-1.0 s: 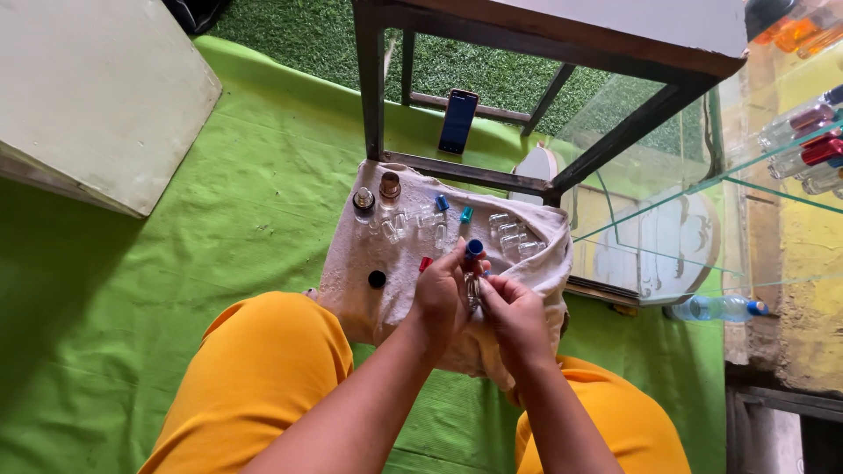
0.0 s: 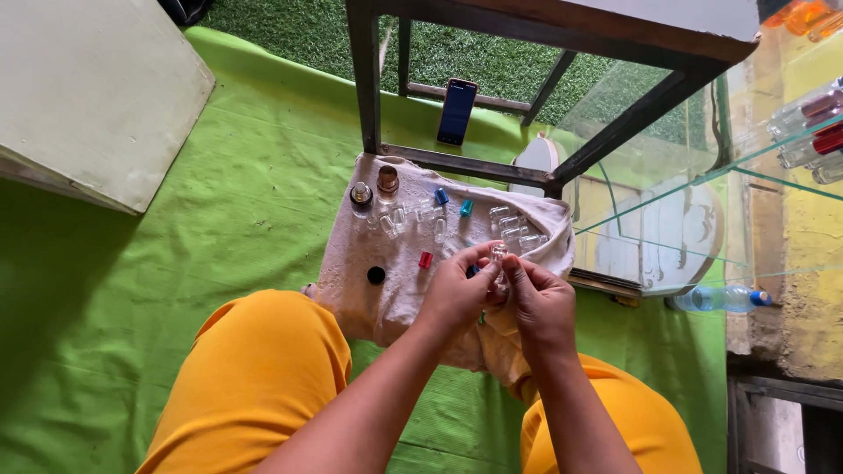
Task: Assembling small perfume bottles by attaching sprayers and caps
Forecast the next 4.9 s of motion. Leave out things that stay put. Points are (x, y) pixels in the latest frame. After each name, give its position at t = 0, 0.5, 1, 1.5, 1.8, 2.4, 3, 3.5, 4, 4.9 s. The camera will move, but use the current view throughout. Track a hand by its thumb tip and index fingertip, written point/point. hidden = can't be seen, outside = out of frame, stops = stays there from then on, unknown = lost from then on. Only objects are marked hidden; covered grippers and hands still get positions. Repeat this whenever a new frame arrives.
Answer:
small clear glass perfume bottle: (498, 262) (489, 263) (483, 272) (492, 273) (486, 270) (485, 271) (499, 267) (497, 266) (492, 266) (505, 282)
blue metallic bottle cap: (472, 270) (469, 271) hidden hidden hidden hidden (456, 257) (447, 256) (466, 260) (494, 269)
left hand: (498, 264)/(499, 244) (490, 275)/(498, 251) (477, 277)/(486, 257) (490, 276)/(496, 258) (483, 278)/(487, 261) (484, 278)/(486, 259) (476, 249)/(477, 249) (443, 239)/(447, 237) (459, 238)/(460, 249) (487, 265)/(497, 234)
right hand: (505, 257)/(499, 258) (518, 254)/(527, 261) (496, 273)/(499, 264) (496, 269)/(505, 260) (502, 264)/(507, 261) (506, 257)/(512, 258) (503, 260)/(498, 258) (490, 269)/(502, 253) (483, 272)/(493, 256) (512, 260)/(500, 271)

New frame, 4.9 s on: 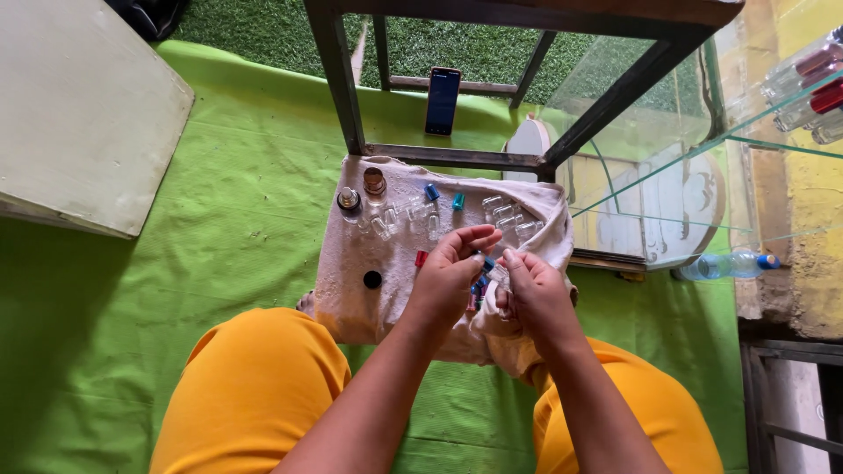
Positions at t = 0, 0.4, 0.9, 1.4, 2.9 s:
left hand: (481, 260)/(488, 227) (485, 238)/(458, 218) (483, 236)/(467, 218) (487, 234)/(456, 237) (482, 244)/(474, 261)
right hand: (505, 252)/(494, 264) (498, 247)/(488, 268) (514, 238)/(510, 246) (510, 241)/(507, 247) (503, 247)/(493, 261)

